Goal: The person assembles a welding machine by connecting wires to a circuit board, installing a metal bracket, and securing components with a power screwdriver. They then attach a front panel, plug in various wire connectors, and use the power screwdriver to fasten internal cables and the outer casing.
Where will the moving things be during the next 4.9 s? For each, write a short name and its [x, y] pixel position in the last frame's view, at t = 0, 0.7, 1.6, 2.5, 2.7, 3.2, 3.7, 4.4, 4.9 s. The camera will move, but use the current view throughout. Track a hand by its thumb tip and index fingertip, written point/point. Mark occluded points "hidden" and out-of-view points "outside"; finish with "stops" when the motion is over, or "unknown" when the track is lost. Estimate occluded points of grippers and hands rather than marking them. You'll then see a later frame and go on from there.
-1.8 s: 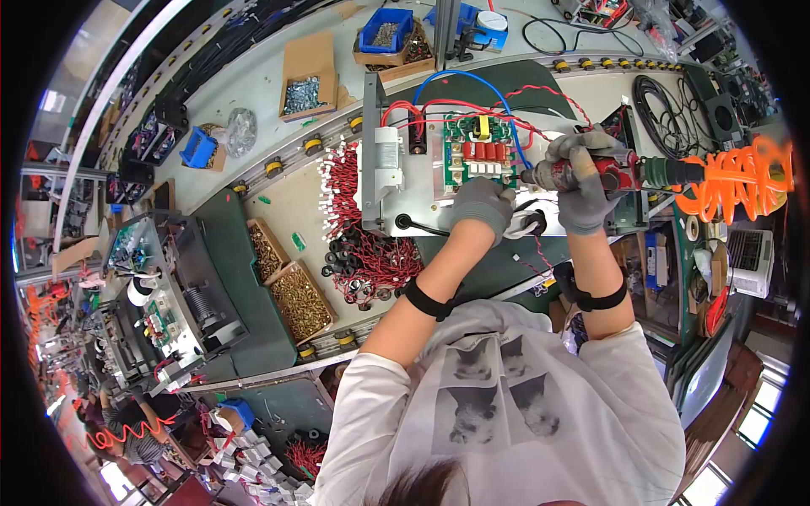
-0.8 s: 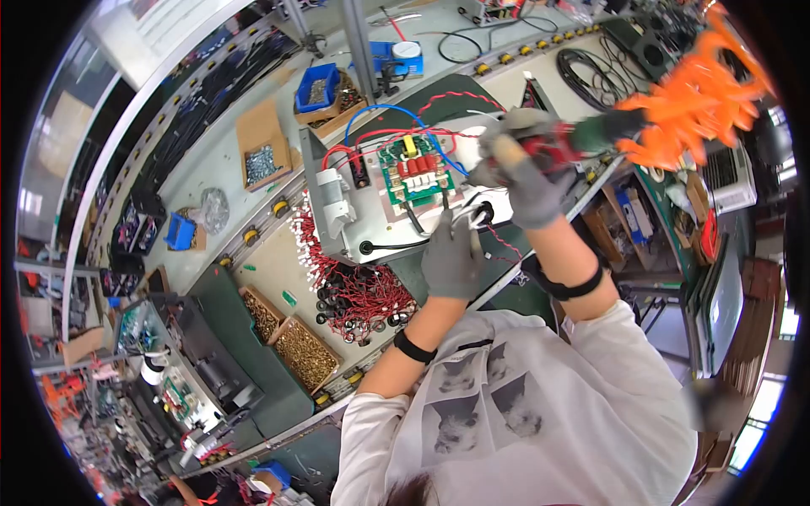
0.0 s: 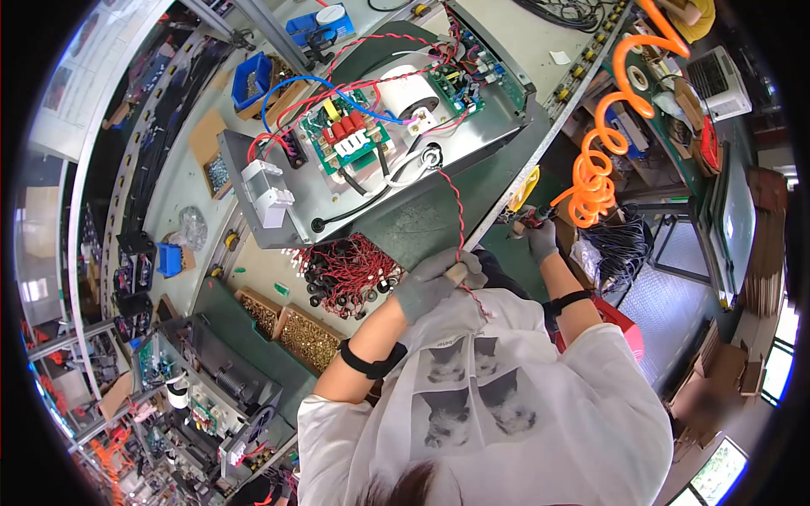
red power screwdriver: [528, 223] hidden [502, 221] [502, 221] [502, 221] [502, 221] hidden hidden hidden
open welding machine chassis: [377, 137] [377, 137] [377, 137] [330, 135] [321, 134] [309, 136] [355, 131] [354, 91] [380, 33]
red twisted wire with white plug: [461, 240] [468, 218] [381, 172] [506, 120] [508, 119] [509, 126] [429, 36] stops
left hand: [464, 265]/[475, 271] [434, 197]/[457, 188] [336, 190]/[346, 182] [266, 217]/[255, 190] [267, 219]/[256, 191] [257, 211]/[247, 192] [218, 149]/[236, 129] [357, 230]/[348, 230] [417, 203]/[400, 207]
right hand: [514, 226]/[521, 210] [550, 193]/[516, 174] [349, 171]/[323, 169] [446, 56]/[450, 54] [448, 60]/[449, 55] [442, 64]/[442, 59] [490, 163]/[482, 164] [437, 52]/[434, 51] [539, 172]/[530, 150]

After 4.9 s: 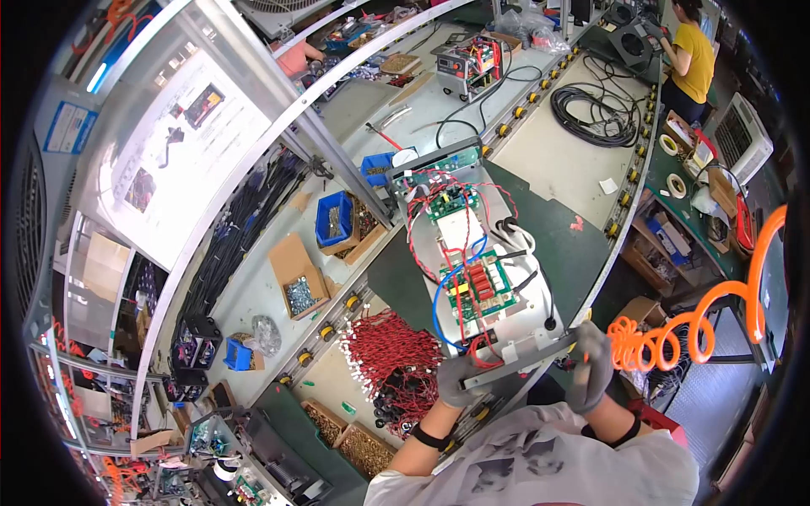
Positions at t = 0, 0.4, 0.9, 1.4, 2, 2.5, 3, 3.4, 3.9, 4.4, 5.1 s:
open welding machine chassis: [478, 266] [557, 165] [574, 127] stops
open welding machine chassis: [251, 474] [251, 474] [251, 474] [251, 474] [251, 474] [251, 474] [368, 364] [365, 374] [338, 432] [339, 422] [345, 413]
dark green work pallet: [551, 253] [500, 211] [555, 152] stops
dark green work pallet: [304, 443] [304, 443] [304, 443] [319, 475] [319, 478] [330, 453] [344, 468] stops
left hand: [492, 377]/[477, 376] [583, 238]/[567, 224] [436, 426]/[421, 424] [370, 502]/[352, 503] [379, 491]/[375, 491] [417, 497]/[424, 488] [326, 391]/[333, 386] [362, 360]/[359, 359] [341, 432]/[328, 428] [342, 432]/[333, 424] [322, 427]/[321, 422]
right hand: [585, 361]/[581, 342] [566, 372]/[566, 366] [476, 372]/[463, 365] [374, 474]/[368, 470] [386, 484]/[367, 470] [469, 426]/[465, 415] [456, 416]/[453, 395] [404, 468]/[416, 469] [441, 469]/[450, 452] [279, 388]/[279, 381] [304, 397]/[299, 403]

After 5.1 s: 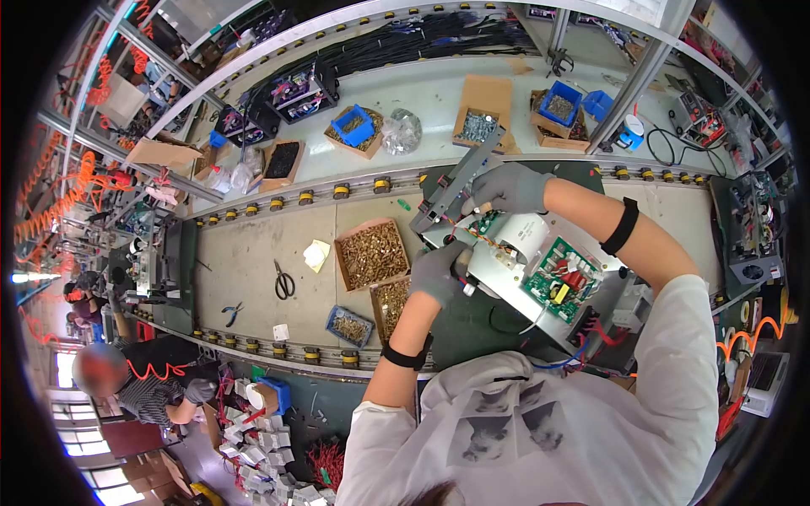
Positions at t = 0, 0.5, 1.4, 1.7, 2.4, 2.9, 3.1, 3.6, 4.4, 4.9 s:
black cable with white connector: [463, 281] [467, 222] [438, 221] stops
left hand: [468, 255]/[466, 249] [473, 212]/[460, 210] [451, 211]/[433, 196] stops
right hand: [489, 211]/[472, 212] [484, 209]/[474, 204] [475, 190]/[480, 186] stops

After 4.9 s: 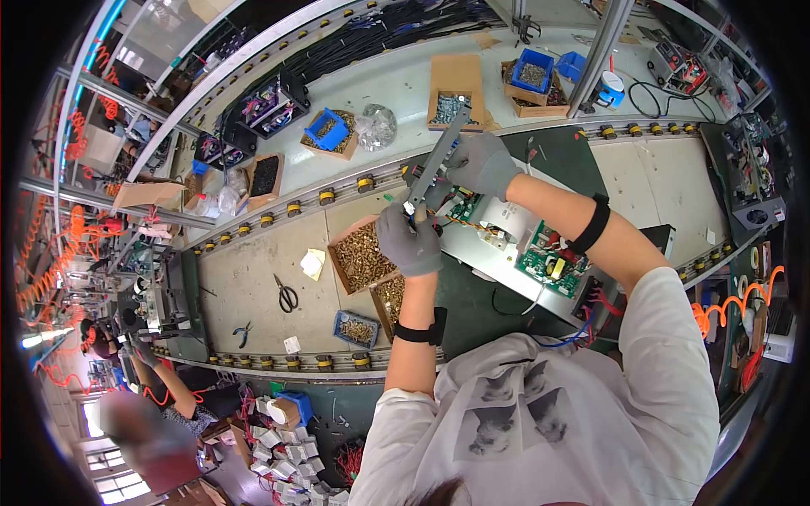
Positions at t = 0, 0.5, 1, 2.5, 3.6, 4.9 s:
left hand: [422, 202]/[406, 192] [422, 205]/[407, 194] [416, 204]/[404, 192] [419, 204]/[399, 197] [421, 202]/[405, 198] [433, 184]/[412, 183]

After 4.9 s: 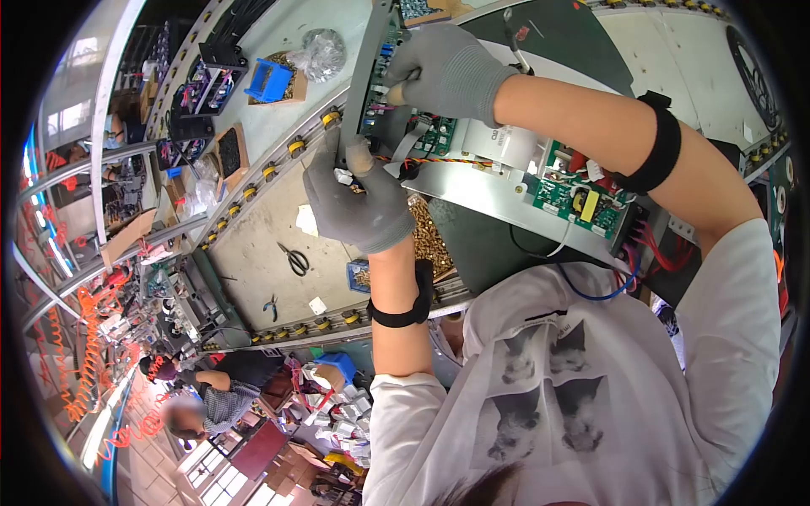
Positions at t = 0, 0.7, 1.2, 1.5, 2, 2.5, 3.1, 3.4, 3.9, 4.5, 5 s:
black cable with white connector: [351, 181] [349, 180] [351, 182] [386, 233] [436, 195] [429, 235] [422, 151] [409, 230] [410, 155] [433, 157] [377, 174]
left hand: [356, 133]/[334, 136] [358, 134]/[332, 136] [359, 140]/[335, 138] [383, 227]/[364, 211] [436, 187]/[406, 163] [428, 204]/[417, 198] [420, 167]/[396, 146] [397, 186]/[398, 180] [410, 156]/[394, 155] [420, 163]/[409, 156] [400, 156]/[384, 152]
right hand: [402, 92]/[401, 81] [401, 96]/[401, 86] [405, 84]/[395, 77] [431, 87]/[431, 75] [471, 157]/[460, 142] [451, 134]/[428, 111] [404, 65]/[409, 56] [407, 69]/[419, 43] [412, 68]/[417, 54] [409, 73]/[409, 59] [405, 81]/[414, 59]

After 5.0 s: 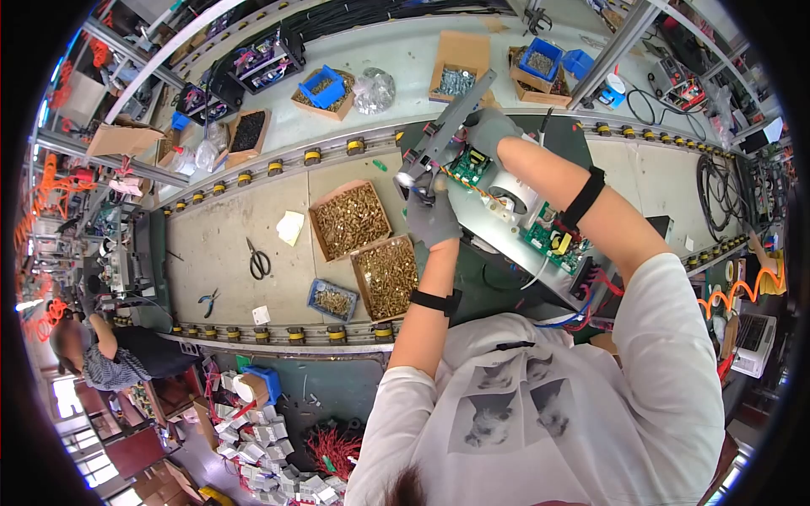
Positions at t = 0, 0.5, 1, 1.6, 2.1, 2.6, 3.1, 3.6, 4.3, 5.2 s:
black cable with white connector: [415, 187] [418, 183] [406, 191] [413, 175] [406, 178] [403, 179] [440, 208] [460, 214] [446, 232] [425, 210]
left hand: [440, 180]/[427, 174] [434, 177]/[426, 179] [435, 175]/[425, 173] [440, 161]/[413, 153] [436, 165]/[415, 156] [437, 167]/[418, 156] [451, 186]/[439, 185] [444, 198]/[438, 176] [443, 215]/[439, 205] [416, 223]/[422, 209]
right hand: [460, 133]/[468, 122] [464, 137]/[472, 125] [455, 133]/[466, 123] [461, 139]/[465, 123] [454, 136]/[454, 114] [454, 132]/[467, 122] [471, 164]/[461, 153] [462, 154]/[459, 148] [490, 192]/[465, 179] [451, 213]/[443, 208]

